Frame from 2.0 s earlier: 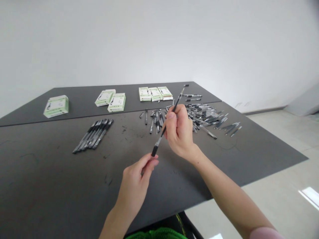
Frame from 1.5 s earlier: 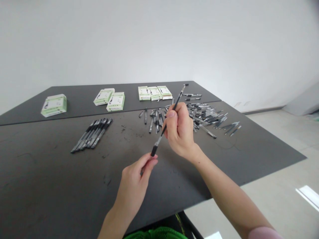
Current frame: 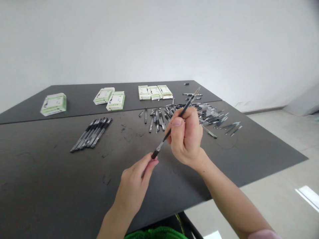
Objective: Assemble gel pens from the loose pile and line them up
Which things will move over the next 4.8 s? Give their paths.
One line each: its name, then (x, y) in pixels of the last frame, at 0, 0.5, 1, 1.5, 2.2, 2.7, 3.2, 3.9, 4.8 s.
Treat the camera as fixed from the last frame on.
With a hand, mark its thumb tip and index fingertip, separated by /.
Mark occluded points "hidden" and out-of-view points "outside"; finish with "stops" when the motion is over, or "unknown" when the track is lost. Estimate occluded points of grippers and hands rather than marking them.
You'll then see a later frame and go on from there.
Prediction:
clear pen barrel with black grip: (155, 155) (150, 152) (144, 150) (141, 151) (148, 152) (149, 153) (148, 154) (153, 157) (154, 158)
black ink refill: (179, 118) (154, 123) (151, 135) (146, 139) (155, 146) (157, 145) (157, 145) hidden hidden
left hand: (155, 163)/(157, 156) (152, 161)/(155, 155) (143, 158)/(147, 151) (139, 158)/(144, 153) (145, 161)/(147, 154) (145, 162)/(147, 155) (144, 161)/(146, 154) (147, 164)/(150, 158) (147, 165)/(152, 161)
right hand: (175, 121)/(171, 121) (151, 132)/(151, 135) (150, 142)/(152, 148) (146, 150)/(146, 153) (157, 142)/(152, 151) (160, 139)/(157, 145) (162, 137)/(157, 138) (162, 108)/(160, 109) (158, 113)/(158, 110)

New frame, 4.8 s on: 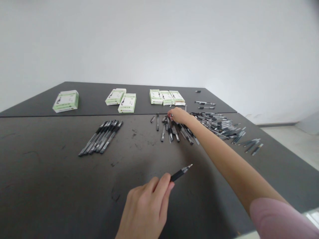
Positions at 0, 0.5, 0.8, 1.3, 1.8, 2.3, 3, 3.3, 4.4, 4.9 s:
clear pen barrel with black grip: (175, 177) (170, 172) (172, 174) (179, 179) (178, 179) (180, 181) (184, 183) (183, 183) (185, 185) (185, 183)
silver pen tip cone: hidden (180, 114) (198, 162) (199, 169) (198, 172) (196, 176) (199, 179) (199, 178) (198, 182) (199, 178)
left hand: (168, 185)/(171, 179) (165, 183)/(165, 174) (171, 184)/(168, 173) (175, 187)/(173, 178) (174, 186)/(172, 178) (175, 187)/(174, 180) (178, 190)/(179, 182) stops
right hand: (170, 119)/(171, 116) (180, 117)/(179, 116) (202, 165)/(197, 162) (202, 170)/(197, 171) (201, 173)/(196, 174) (203, 179)/(195, 177) (205, 170)/(204, 183) (205, 184)/(198, 178) (201, 183)/(204, 192) (210, 185)/(203, 176)

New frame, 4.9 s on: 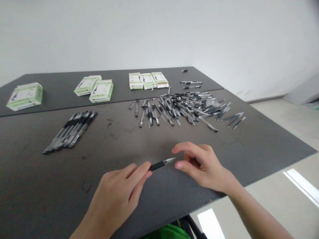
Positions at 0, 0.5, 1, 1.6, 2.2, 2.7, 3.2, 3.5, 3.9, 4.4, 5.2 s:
clear pen barrel with black grip: (155, 167) (155, 168) (155, 167) (154, 167) (138, 162) (136, 166) (125, 159) (134, 155) (146, 154) (149, 154) (152, 162)
silver pen tip cone: (170, 160) (168, 162) (165, 163) (166, 163) (154, 151) (151, 155) (140, 145) (147, 140) (159, 142) (160, 143) hidden
clear pen cap with black clip: (132, 106) (132, 106) (132, 106) (132, 106) (132, 106) (127, 108) (143, 96) (165, 125) (166, 131) (165, 132) (170, 149)
left hand: (146, 175)/(149, 167) (147, 176)/(150, 167) (147, 173)/(149, 168) (146, 174)/(149, 167) (129, 173)/(133, 164) (124, 177)/(132, 171) (115, 171)/(124, 163) (126, 165)/(134, 160) (142, 164)/(144, 161) (145, 162)/(146, 161) (145, 171)/(148, 163)
right hand: (176, 166)/(172, 158) (171, 162)/(171, 166) (166, 160)/(175, 170) (170, 163)/(167, 168) (140, 102)/(142, 102) (131, 107)/(127, 108) (137, 90)/(137, 92) (168, 120)/(162, 128) (169, 128)/(163, 132) (170, 130)/(163, 135) (227, 123)/(173, 107)

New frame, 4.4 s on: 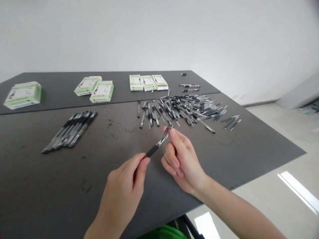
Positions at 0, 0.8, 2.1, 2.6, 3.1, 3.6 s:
clear pen barrel with black grip: (151, 153) (154, 160) (137, 158) (110, 126) (90, 131) (86, 130)
clear pen cap with black clip: (167, 131) (171, 148) (152, 143) (128, 97) hidden hidden
left hand: (147, 161)/(148, 160) (148, 169)/(150, 162) (133, 167)/(140, 166) (108, 188)/(102, 170) (112, 195)/(108, 182) (106, 199)/(101, 187)
right hand: (171, 129)/(165, 134) (225, 122)/(175, 107) (149, 144)/(154, 143) (113, 96)/(123, 109) (87, 115)/(94, 115) (88, 116)/(96, 116)

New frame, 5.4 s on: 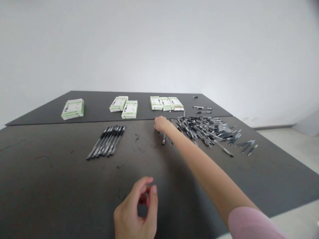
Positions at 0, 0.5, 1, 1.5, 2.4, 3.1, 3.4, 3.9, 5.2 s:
clear pen barrel with black grip: (158, 127) (182, 155) (178, 172) (178, 174) (180, 170) (182, 169) (182, 170) (183, 170) (181, 167)
black ink refill: hidden hidden hidden hidden (186, 115) (227, 133) (222, 133) (222, 133) (199, 142)
left hand: (154, 189)/(151, 181) (182, 164)/(177, 152) (184, 171)/(183, 169) (184, 175)/(184, 171) (185, 170)/(186, 168) (189, 172)/(188, 170) (188, 173)/(187, 169) (189, 174)/(187, 169) (184, 171)/(186, 168)
right hand: (151, 124)/(153, 122) (187, 174)/(186, 178) (200, 149)/(196, 150) (176, 131)/(176, 127) (186, 120)/(185, 125) (215, 141)/(213, 142) (207, 144)/(209, 145) (211, 141)/(209, 143) (194, 158)/(191, 160)

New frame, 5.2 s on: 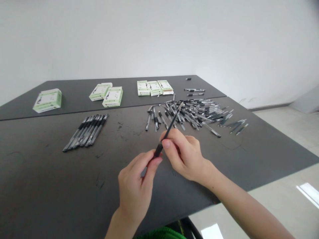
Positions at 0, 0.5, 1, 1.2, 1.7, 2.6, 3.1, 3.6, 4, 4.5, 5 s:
clear pen barrel with black grip: (157, 153) (156, 155) (155, 156) (155, 157) (147, 154) hidden hidden hidden (145, 156) (161, 162) (164, 165)
black ink refill: (171, 125) (178, 132) (167, 145) (167, 146) (159, 143) hidden hidden hidden (157, 144) (174, 156) (175, 160)
silver pen tip cone: hidden hidden hidden hidden hidden hidden hidden (158, 105) (168, 107) (180, 154) (181, 157)
left hand: (156, 158)/(160, 154) (151, 160)/(158, 156) (151, 161)/(157, 158) (150, 161)/(157, 158) (143, 160)/(148, 155) unknown
right hand: (162, 144)/(161, 146) (173, 137)/(166, 141) (187, 129)/(175, 134) (171, 137)/(169, 145) (184, 107)/(169, 105) (159, 107)/(160, 104) (161, 106)/(160, 106) (160, 107)/(159, 107) (167, 110)/(167, 109) (182, 154)/(180, 154) (184, 156)/(181, 158)

